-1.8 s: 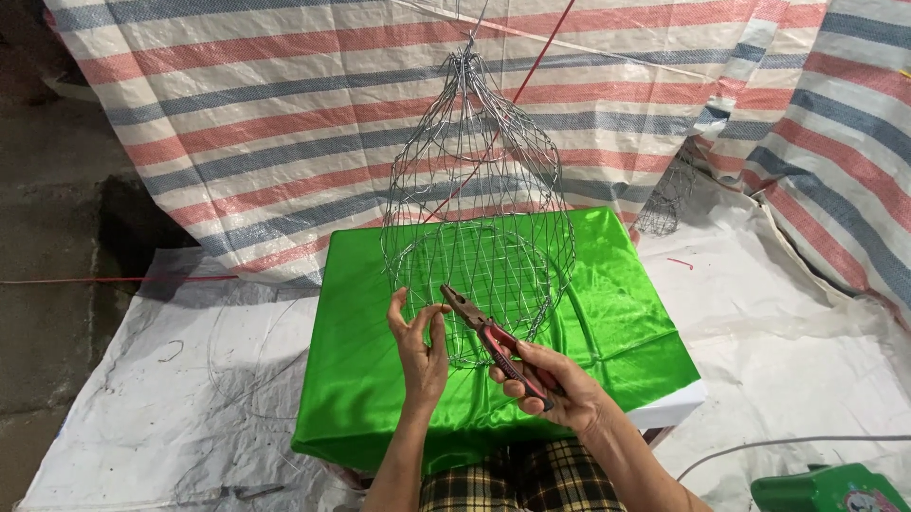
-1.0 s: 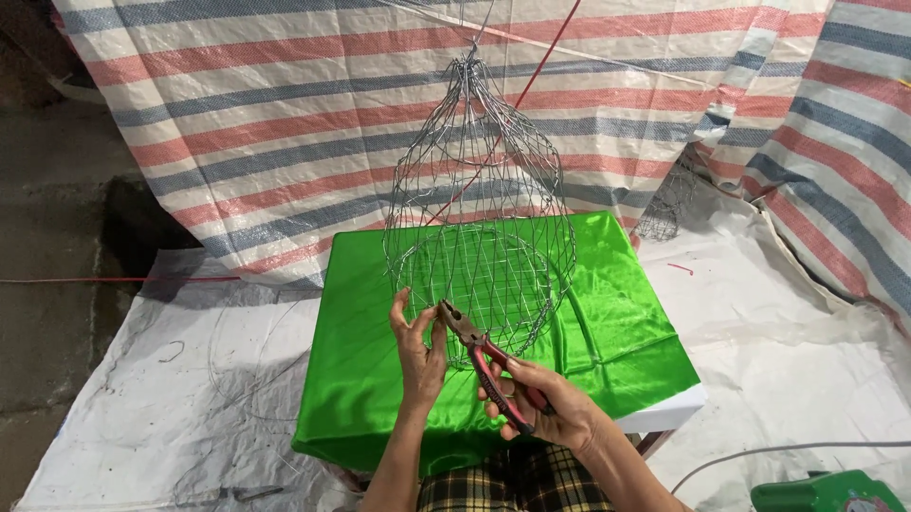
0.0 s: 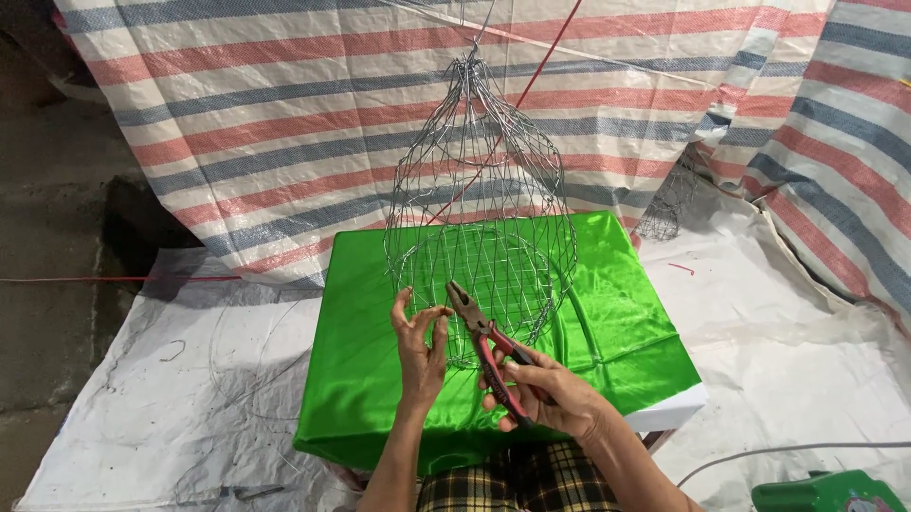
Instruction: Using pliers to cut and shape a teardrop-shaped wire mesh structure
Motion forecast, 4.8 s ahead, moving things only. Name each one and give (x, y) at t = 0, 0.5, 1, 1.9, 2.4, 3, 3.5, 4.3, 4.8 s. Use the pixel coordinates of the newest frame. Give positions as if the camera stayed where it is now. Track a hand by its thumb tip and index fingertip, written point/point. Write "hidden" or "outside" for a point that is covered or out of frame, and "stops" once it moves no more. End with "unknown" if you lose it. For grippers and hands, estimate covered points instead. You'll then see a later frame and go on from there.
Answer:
red-handled pliers: (492, 346) (491, 343) (491, 344) (498, 351) (494, 342) (490, 351) (485, 378) (506, 390) (509, 391)
right hand: (506, 373)/(487, 354) (508, 364)/(492, 352) (509, 364)/(492, 353) (518, 369)/(494, 356) (511, 357)/(487, 343) (511, 363)/(487, 351) (502, 391)/(484, 365) (516, 411)/(501, 388) (516, 413)/(502, 387)

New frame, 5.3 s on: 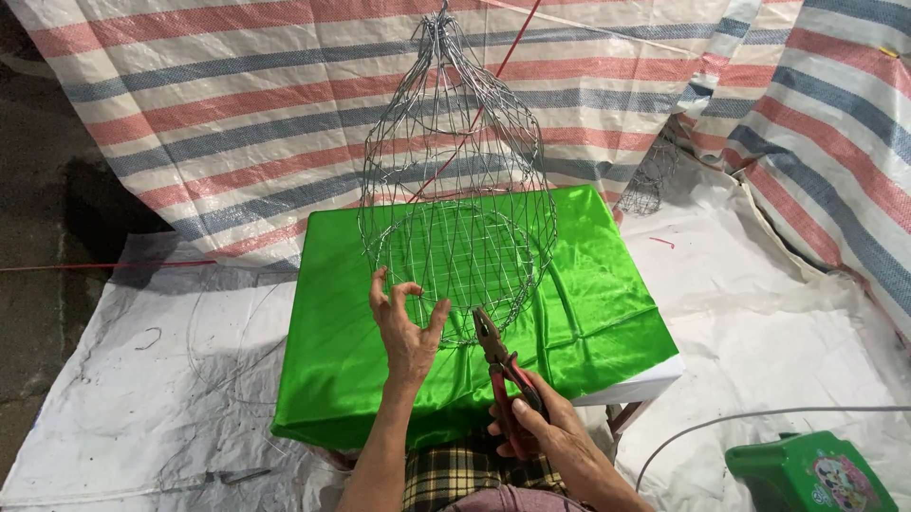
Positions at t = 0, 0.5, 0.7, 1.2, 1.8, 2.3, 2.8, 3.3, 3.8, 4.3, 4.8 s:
red-handled pliers: (505, 377) (508, 367) (508, 366) (507, 367) (500, 368) (514, 378) (516, 365) (528, 361) (523, 353) stops
right hand: (513, 398)/(501, 374) (514, 397)/(504, 366) (514, 394)/(504, 361) (511, 394)/(502, 358) (502, 392)/(500, 353) (516, 408)/(512, 368) (521, 394)/(517, 355) (532, 406)/(541, 356) (532, 397)/(540, 343) (533, 393)/(538, 345) (525, 400)/(531, 351)

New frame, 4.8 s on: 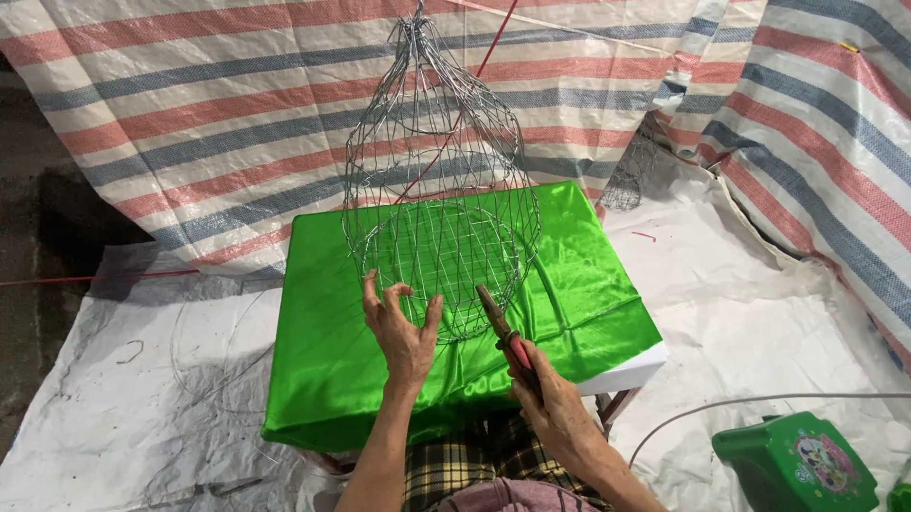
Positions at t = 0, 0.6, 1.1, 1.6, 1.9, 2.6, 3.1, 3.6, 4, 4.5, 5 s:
red-handled pliers: (511, 343) (491, 351) (507, 352) (491, 363) (501, 357) (528, 344) (546, 340) (545, 336) (536, 330) stops
teardrop-shaped wire mesh cage: (441, 191) (438, 191) (440, 190) (441, 189) (444, 187) (430, 154) (432, 180) (445, 187) (440, 188) stops
left hand: (436, 298)/(409, 292) (435, 298)/(410, 293) (436, 299)/(414, 291) (372, 253)/(353, 245) (370, 192)/(362, 187) (350, 174)/(347, 183) (377, 225)/(382, 246) (406, 232)/(383, 228) (450, 285)/(434, 269) (473, 296)/(453, 290) (474, 297)/(451, 295)
right hand: (515, 388)/(520, 341) (494, 386)/(497, 346) (510, 383)/(504, 345) (511, 383)/(488, 357) (520, 381)/(500, 355) (549, 368)/(527, 339) (572, 365)/(545, 336) (566, 357)/(538, 334) (552, 351)/(532, 328) (535, 354)/(525, 328) (536, 355)/(525, 335)

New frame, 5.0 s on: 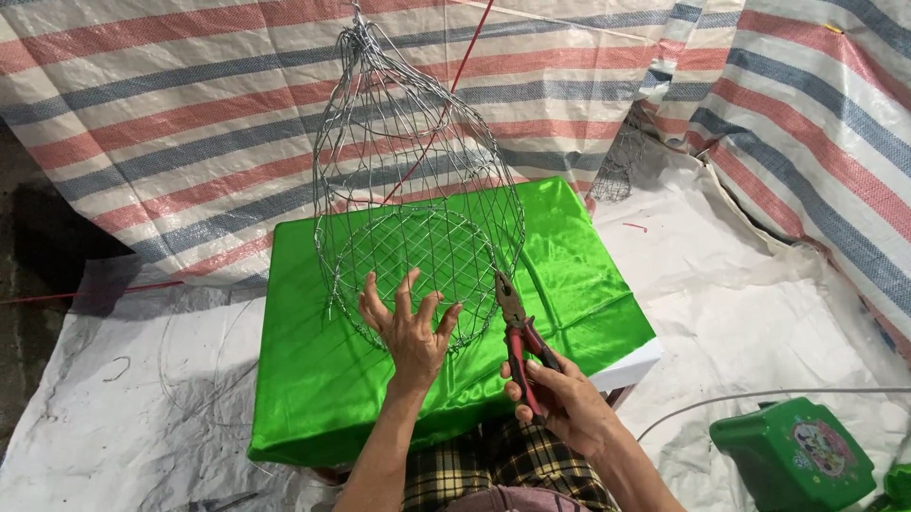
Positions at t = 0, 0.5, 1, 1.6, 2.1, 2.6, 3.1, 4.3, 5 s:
red-handled pliers: (522, 340) (524, 340) (535, 349) (550, 325) (538, 327) (547, 333) (523, 346) (518, 342) (505, 352)
right hand: (527, 364)/(516, 342) (532, 365)/(518, 334) (554, 374)/(535, 342) (551, 365)/(556, 326) (546, 364)/(549, 321) (556, 358)/(546, 328) (539, 369)/(522, 340) (529, 367)/(514, 340) (522, 379)/(503, 349)

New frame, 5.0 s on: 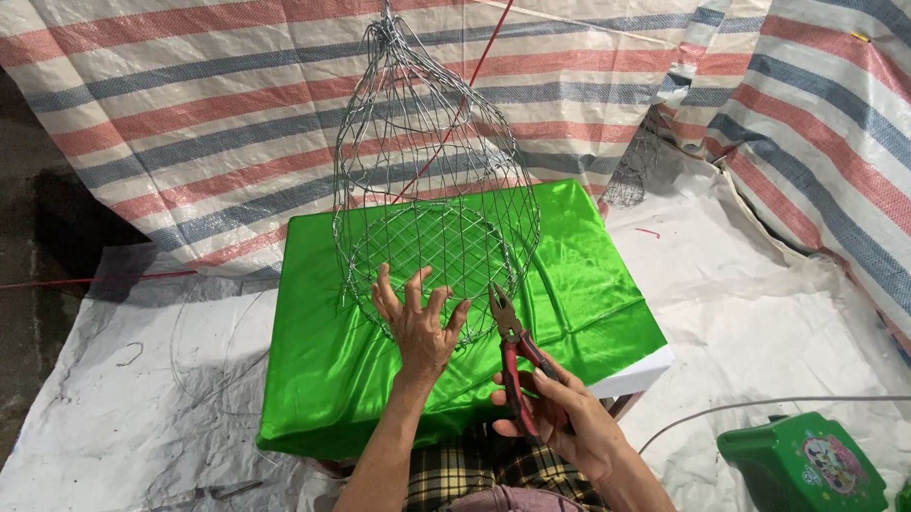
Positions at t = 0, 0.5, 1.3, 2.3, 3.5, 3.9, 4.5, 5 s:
red-handled pliers: (517, 353) (510, 348) (507, 355) (473, 376) (457, 347) (457, 347) (461, 361) (458, 360)
left hand: (469, 301)/(447, 297) (470, 302)/(448, 298) (475, 351)/(473, 345) (484, 393)/(489, 397) (461, 343)/(472, 363) (461, 343)/(471, 364) (473, 378)/(471, 390) (443, 402)/(451, 390)
right hand: (533, 380)/(515, 349) (519, 372)/(506, 343) (515, 381)/(501, 366) (510, 215)/(512, 203) (513, 210)/(512, 193) (512, 210)/(508, 195) (476, 340)/(472, 340) (480, 336)/(471, 338)

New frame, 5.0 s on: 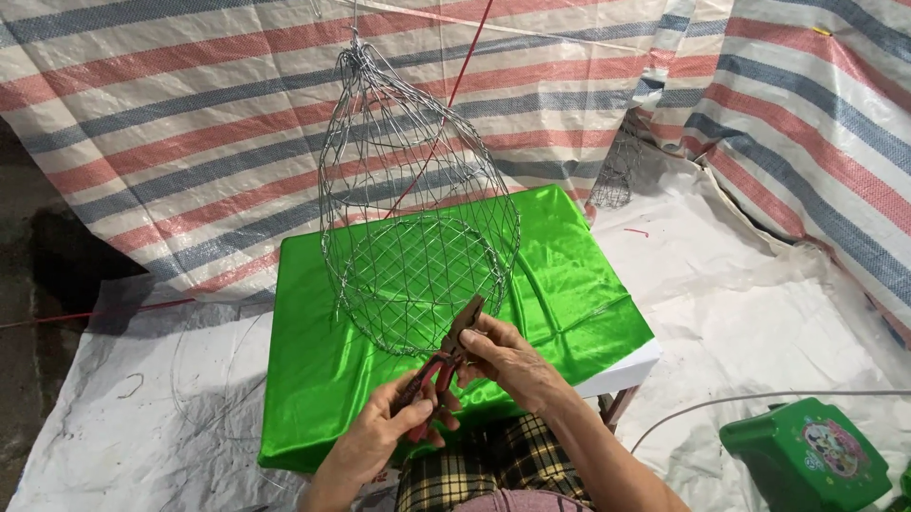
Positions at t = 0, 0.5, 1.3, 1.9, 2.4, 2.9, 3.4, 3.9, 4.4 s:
red-handled pliers: (443, 363) (425, 359) (430, 327) (430, 327) (428, 326) (429, 326) (431, 328) (435, 333) (435, 335)
left hand: (430, 404)/(438, 393) (429, 393)/(418, 374) (436, 359)/(419, 352) (442, 351)/(417, 344) (439, 346)/(418, 340) (442, 351)/(420, 342) (444, 355)/(424, 351) stops
right hand: (462, 338)/(454, 341) (500, 247)/(508, 231) (487, 224)/(495, 212) (484, 220)/(489, 218) (485, 218)/(486, 220) stops

